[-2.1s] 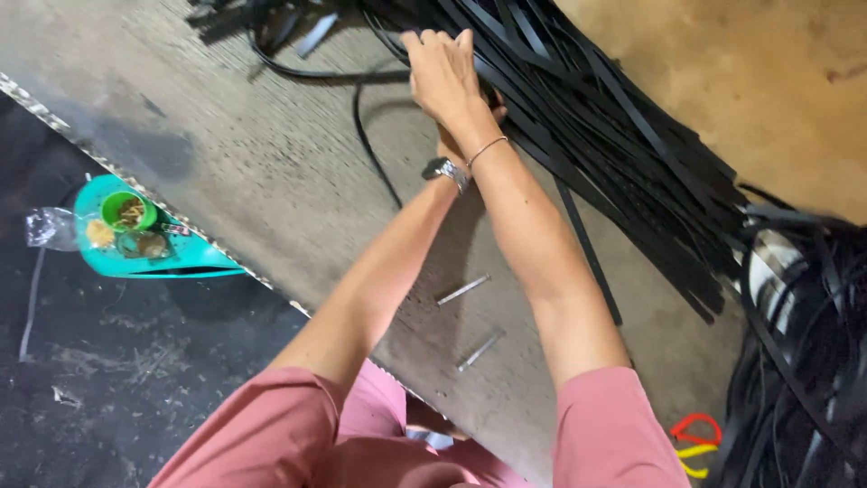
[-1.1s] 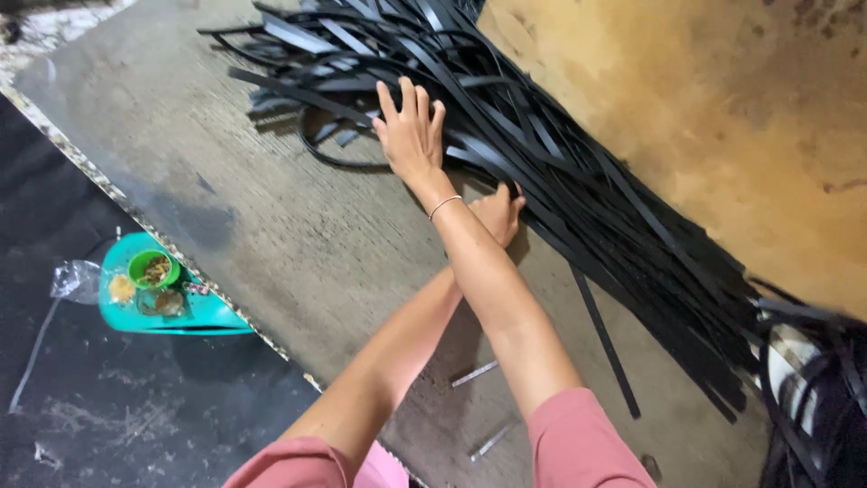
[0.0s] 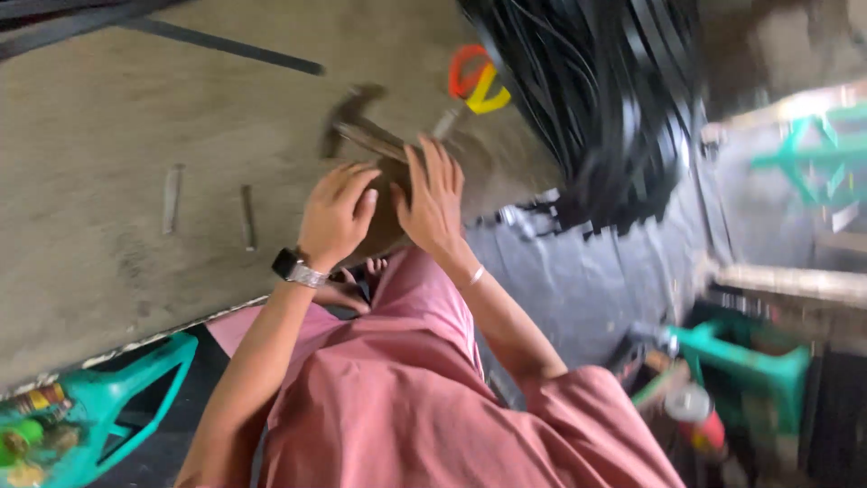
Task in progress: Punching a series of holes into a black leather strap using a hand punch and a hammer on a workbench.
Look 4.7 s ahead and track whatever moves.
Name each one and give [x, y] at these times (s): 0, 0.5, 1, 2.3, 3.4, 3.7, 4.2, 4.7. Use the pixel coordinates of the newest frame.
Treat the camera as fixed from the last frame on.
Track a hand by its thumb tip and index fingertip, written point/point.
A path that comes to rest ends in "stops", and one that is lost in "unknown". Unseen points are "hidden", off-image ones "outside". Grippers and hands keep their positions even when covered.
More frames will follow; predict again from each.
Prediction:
short metal hole punch: [248, 217] [248, 217] [248, 217] [248, 217] [248, 217] [248, 206] [242, 202] [267, 218]
black leather strap: hidden hidden [646, 167] [258, 165] [277, 208] [281, 212] [282, 212] [284, 218]
left hand: [368, 187]/[373, 168] [517, 215]/[521, 204] [579, 214]/[588, 207] [291, 252]/[310, 259] [254, 225]/[238, 228] [248, 219]/[240, 228] [241, 215]/[239, 232] [272, 220]/[265, 217]
right hand: [398, 187]/[407, 148] [515, 218]/[524, 198] [618, 216]/[628, 211] [193, 33]/[186, 33] [288, 234]/[273, 196] [289, 251]/[273, 197] [292, 263]/[278, 204] [293, 267]/[281, 203]

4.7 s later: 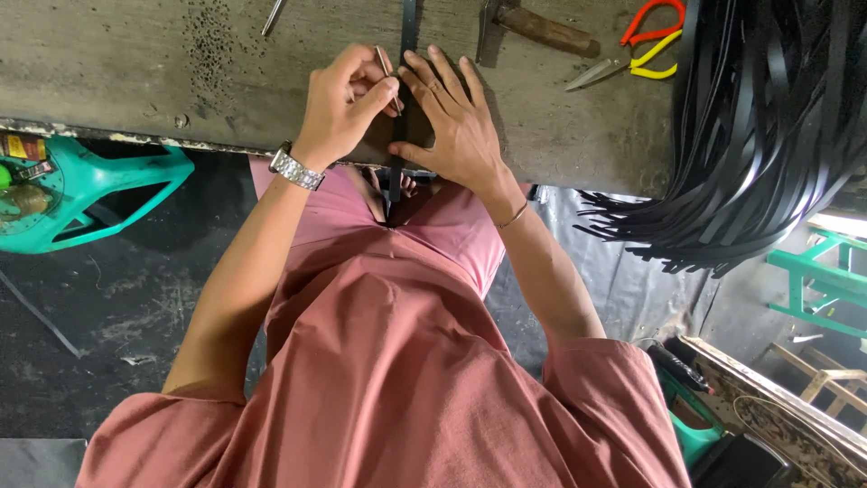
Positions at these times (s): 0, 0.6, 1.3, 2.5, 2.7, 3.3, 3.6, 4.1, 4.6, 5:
wooden-handled hammer: [534, 26] [534, 26] [534, 26] [467, 126] [560, 183] [522, 100] stops
short metal hole punch: [389, 77] [395, 84] [404, 101] [413, 102] [409, 105] [409, 110] [404, 100] [383, 75] [365, 64] [369, 67]
black leather strap: [404, 88] [404, 98] [404, 101] [402, 92] [402, 92] [402, 92] [408, 97] [403, 100] stops
left hand: [396, 82]/[385, 75] [392, 87]/[390, 85] [396, 104]/[405, 98] [408, 112]/[410, 105] [407, 115]/[408, 106] [413, 119]/[407, 112] [409, 97]/[406, 106] [397, 84]/[393, 82] [375, 66]/[378, 67] [380, 70]/[380, 71]
right hand: [382, 146]/[402, 69] [381, 145]/[400, 67] [385, 150]/[403, 70] [469, 157]/[496, 166] [487, 172]/[479, 145] [493, 85]/[511, 55] [403, 124]/[418, 107] [400, 136]/[412, 96] [397, 136]/[412, 120] [396, 138]/[417, 110]

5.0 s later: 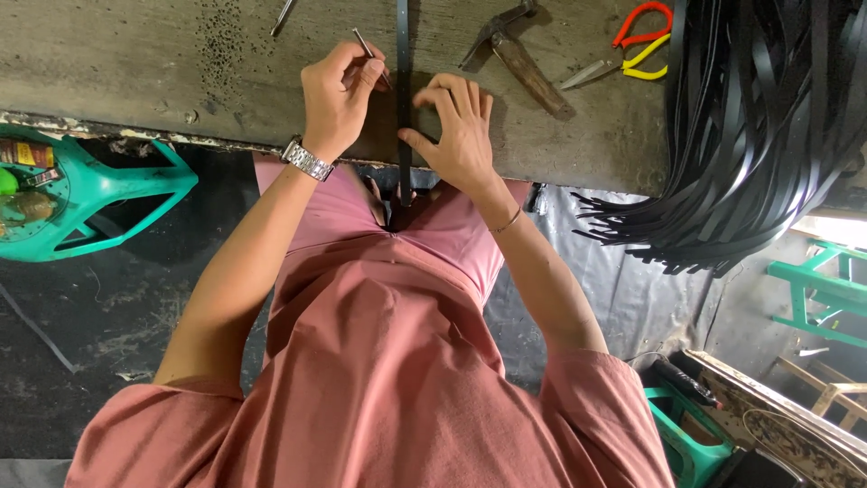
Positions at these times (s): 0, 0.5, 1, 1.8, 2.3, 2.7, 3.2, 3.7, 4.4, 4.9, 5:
wooden-handled hammer: [520, 62] [520, 62] [520, 62] [510, 53] [454, 98] [491, 102] [527, 43] [497, 63] stops
short metal hole punch: [371, 58] [387, 70] [393, 75] [401, 79] [405, 85] [404, 82] [403, 87] [382, 52] [379, 70] [385, 74] [388, 71]
left hand: [382, 60]/[382, 63] [396, 75]/[395, 79] [401, 82]/[399, 80] [403, 90]/[406, 91] [399, 86]/[404, 93] [400, 89]/[400, 93] [404, 96]/[405, 88] [388, 58]/[391, 73] [384, 65]/[388, 73] [389, 73]/[393, 74] [393, 77]/[395, 79]
right hand: [396, 130]/[417, 102] [392, 123]/[414, 97] [393, 123]/[412, 93] [512, 82]/[533, 71] [467, 127]/[482, 132] [519, 152]/[531, 140] [514, 67]/[540, 59] [395, 116]/[403, 87] [390, 132]/[401, 89] [389, 133]/[402, 90] [392, 128]/[407, 78]

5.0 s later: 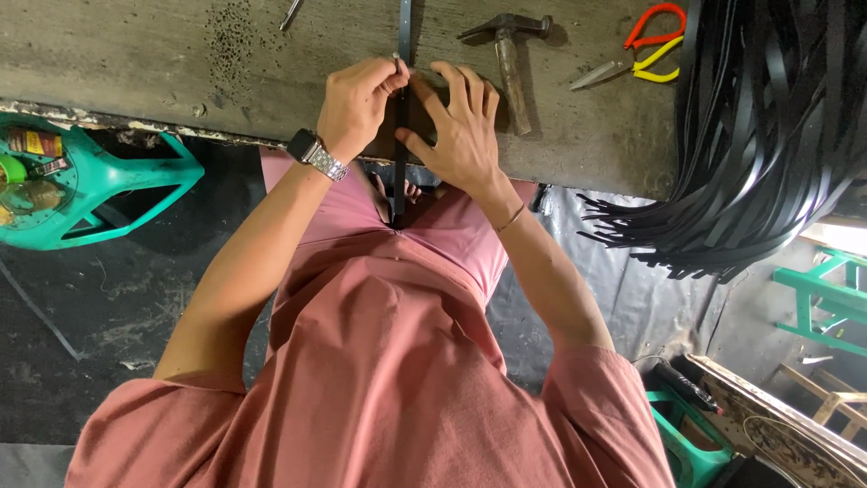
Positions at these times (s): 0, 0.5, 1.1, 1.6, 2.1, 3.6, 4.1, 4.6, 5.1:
wooden-handled hammer: [509, 65] [515, 60] [606, 152] [532, 39] [512, 44] [512, 44] [524, 24] [584, 105] [548, 34]
short metal hole punch: [400, 70] [408, 90] [410, 87] [408, 88] [358, 24] [400, 70] [409, 83] stops
left hand: [404, 77]/[406, 79] [408, 95]/[413, 93] [407, 95]/[409, 94] [409, 94]/[410, 91] [357, 17]/[373, 29] [403, 79]/[407, 77] [405, 84]/[411, 85] [409, 85]/[411, 89] [410, 88]/[412, 89]
right hand: [402, 128]/[419, 78] [505, 86]/[526, 95] [502, 149]/[506, 170] [516, 60]/[544, 51] [401, 116]/[409, 88] [402, 126]/[415, 78] [521, 50]/[525, 68] [505, 123]/[510, 78] [535, 57]/[559, 50]

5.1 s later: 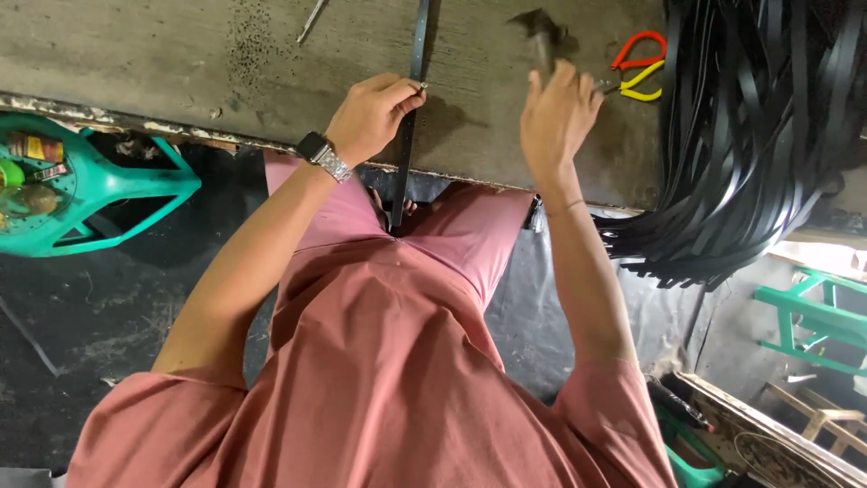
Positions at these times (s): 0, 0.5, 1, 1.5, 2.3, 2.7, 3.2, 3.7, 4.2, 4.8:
wooden-handled hammer: [545, 52] [542, 66] [542, 66] [542, 66] [541, 61] [526, 50] [544, 76] [560, 53] [516, 67] [516, 67]
short metal hole punch: [420, 88] [409, 76] [402, 67] [407, 67] [414, 77] [416, 81] [420, 83] [422, 86] [424, 88] [402, 69]
left hand: [418, 97]/[419, 98] [404, 73]/[414, 82] [411, 67]/[411, 75] [411, 71]/[416, 75] [398, 87]/[421, 89] [404, 83]/[419, 90] [406, 84]/[418, 94] [415, 88]/[419, 95] [424, 93]/[426, 87] [412, 73]/[410, 77]
right hand: [532, 73]/[554, 67] [415, 115]/[428, 100] [412, 127]/[422, 85] [413, 128]/[426, 94] [536, 84]/[564, 77] [515, 83]/[530, 106] [526, 118]/[522, 136] [538, 83]/[556, 100] [429, 111]/[428, 75] [414, 142]/[425, 97]

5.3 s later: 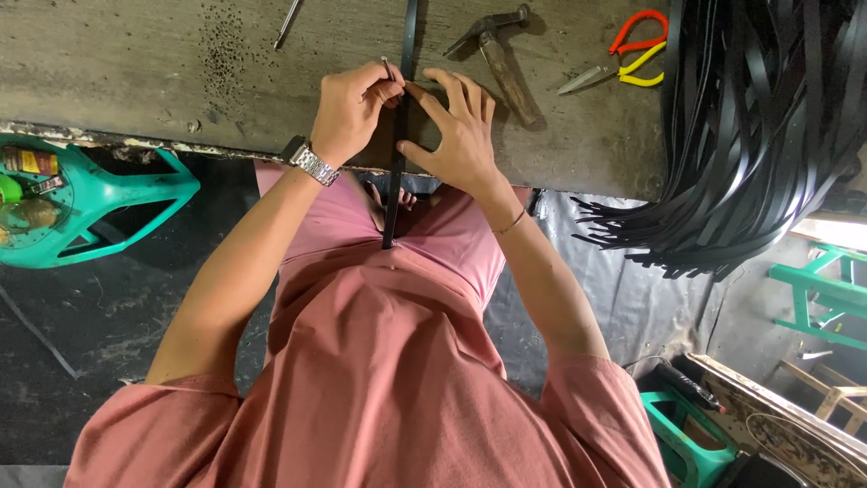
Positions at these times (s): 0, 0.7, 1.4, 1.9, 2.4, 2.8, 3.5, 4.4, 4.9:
wooden-handled hammer: [503, 65] [507, 43] [447, 97] [528, 63] [528, 63] [528, 63] [528, 63] [522, 58] [462, 75]
short metal hole punch: [392, 76] [408, 90] [405, 102] [409, 94] [402, 64] [392, 59] [399, 60] [412, 80] [412, 78]
left hand: [399, 82]/[402, 85] [402, 97]/[413, 96] [405, 96]/[408, 106] [412, 105]/[409, 101] [409, 66]/[402, 89] [398, 48]/[401, 62] [402, 66]/[407, 67] [419, 85]/[413, 84] [414, 83]/[414, 84]
right hand: [403, 146]/[410, 93] [517, 59]/[523, 62] [465, 116]/[481, 125] [462, 93]/[466, 63] [405, 122]/[420, 97] [403, 121]/[416, 79] [407, 122]/[423, 90] [518, 84]/[537, 66] [471, 110]/[487, 105]

